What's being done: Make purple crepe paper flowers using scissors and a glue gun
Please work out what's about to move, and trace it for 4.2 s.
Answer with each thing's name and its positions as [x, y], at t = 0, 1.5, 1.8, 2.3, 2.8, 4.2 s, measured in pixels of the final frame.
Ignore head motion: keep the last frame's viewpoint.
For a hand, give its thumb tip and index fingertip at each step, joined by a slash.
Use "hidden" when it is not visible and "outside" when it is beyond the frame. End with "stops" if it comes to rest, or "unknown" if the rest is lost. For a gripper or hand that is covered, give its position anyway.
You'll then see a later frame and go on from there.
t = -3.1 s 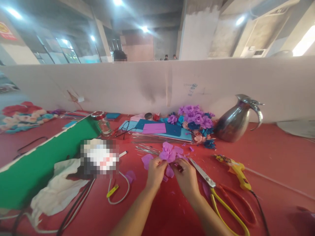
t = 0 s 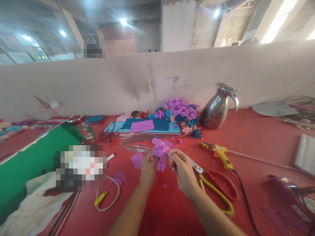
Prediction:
left hand: [161, 155]/[164, 151] [159, 157]/[164, 154] [159, 157]/[165, 154] [159, 156]/[164, 154] [159, 156]/[164, 155] [158, 156]/[163, 158]

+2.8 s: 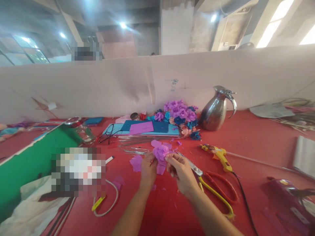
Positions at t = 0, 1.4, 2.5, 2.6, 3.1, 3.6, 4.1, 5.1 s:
purple crepe paper flower: [161, 152] [161, 152] [152, 148] [151, 147] [147, 145] [150, 145] [150, 145] [162, 152]
left hand: [158, 159]/[164, 158] [158, 158]/[162, 161] [151, 151]/[153, 151] [151, 151]/[152, 153] [150, 150]/[152, 150] [153, 150]/[155, 152] [153, 151]/[154, 152] [167, 158]/[167, 155]
right hand: [166, 157]/[167, 163] [165, 159]/[168, 165] [179, 156]/[175, 158] [164, 172]/[159, 174] [203, 184]/[198, 184] [207, 186]/[199, 180] [211, 184]/[203, 185] [168, 160]/[165, 158]

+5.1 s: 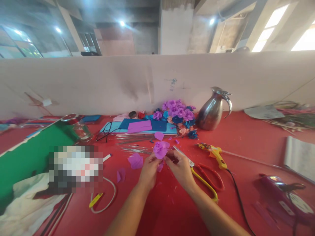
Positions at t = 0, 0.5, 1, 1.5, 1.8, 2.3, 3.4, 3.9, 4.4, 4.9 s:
purple crepe paper flower: [160, 149] [160, 150] [141, 142] [141, 142] [142, 141] [144, 143] [156, 145] [165, 153] stops
left hand: [165, 155]/[165, 152] [166, 157]/[165, 157] [148, 146]/[148, 148] [148, 145]/[148, 146] [148, 145]/[148, 148] [149, 147]/[150, 149] [159, 151]/[160, 154] [165, 157]/[166, 155] [163, 156]/[166, 154] [165, 156]/[168, 158]
right hand: [166, 158]/[163, 156] [164, 161]/[159, 161] [168, 165]/[164, 165] [165, 167]/[162, 170] [166, 165]/[165, 171] [167, 167]/[161, 169] [208, 185]/[200, 178] [184, 171]/[180, 168] [169, 158]/[170, 159] [170, 159]/[170, 161]

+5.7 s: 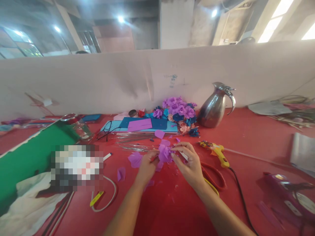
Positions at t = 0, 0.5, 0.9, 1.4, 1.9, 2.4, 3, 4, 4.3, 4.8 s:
left hand: [162, 158]/[165, 156] [161, 159]/[165, 154] [164, 158]/[165, 149] [169, 161]/[169, 155] [164, 155]/[166, 152] [166, 158]/[168, 152] [168, 161]/[170, 158] [164, 155]/[163, 151] [167, 159]/[165, 154] [157, 158]/[161, 155]
right hand: [174, 154]/[171, 151] [172, 155]/[170, 155] [175, 153]/[173, 151] [164, 161]/[161, 160] [171, 154]/[170, 158] [173, 156]/[173, 159] [173, 154]/[174, 158] [163, 161]/[162, 158] [166, 162]/[161, 163] [174, 155]/[172, 154]

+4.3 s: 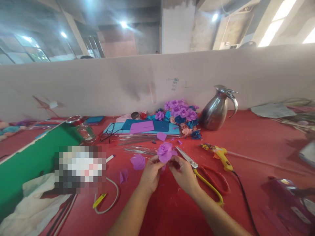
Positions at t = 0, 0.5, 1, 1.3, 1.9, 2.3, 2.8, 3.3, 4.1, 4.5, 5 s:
purple crepe paper flower: [165, 152] [164, 154] [165, 155] [177, 134] [188, 97] [189, 98] [188, 104] [195, 110] stops
left hand: [170, 161]/[168, 156] [159, 160]/[163, 157] [158, 161]/[164, 161] [156, 154]/[155, 145] [153, 157]/[162, 149] [154, 158]/[163, 150] [154, 158]/[163, 152] [154, 155]/[159, 150] [153, 159]/[155, 158] [156, 167]/[158, 169] [134, 164]/[134, 165]
right hand: [168, 165]/[164, 165] [177, 157]/[175, 156] [172, 159]/[169, 158] [186, 134]/[183, 134] [195, 94]/[194, 94] [196, 95]/[194, 96] [192, 99]/[191, 101] [188, 112]/[185, 108] [175, 212]/[167, 215] [206, 204]/[193, 200] [206, 194]/[198, 192]

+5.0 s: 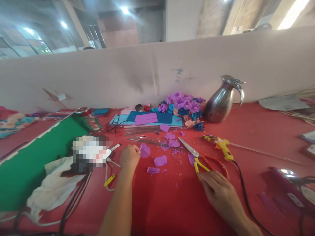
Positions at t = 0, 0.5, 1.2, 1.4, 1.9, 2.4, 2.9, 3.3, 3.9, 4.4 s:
left hand: [138, 152]/[138, 153] [140, 150]/[142, 147] [113, 170]/[117, 171] [96, 173]/[98, 165] [106, 171]/[108, 162] [84, 171]/[78, 168] [77, 176]/[72, 169] [80, 176]/[77, 168] [86, 169]/[87, 154] [85, 162]/[84, 151]
right hand: [204, 179]/[197, 177] [198, 175]/[191, 172] [157, 183]/[151, 173] [158, 175]/[151, 172] [192, 167]/[189, 163] [208, 170]/[201, 165] [204, 168]/[198, 168] [172, 134]/[172, 135] [172, 131]/[172, 131] [172, 149]/[170, 148]

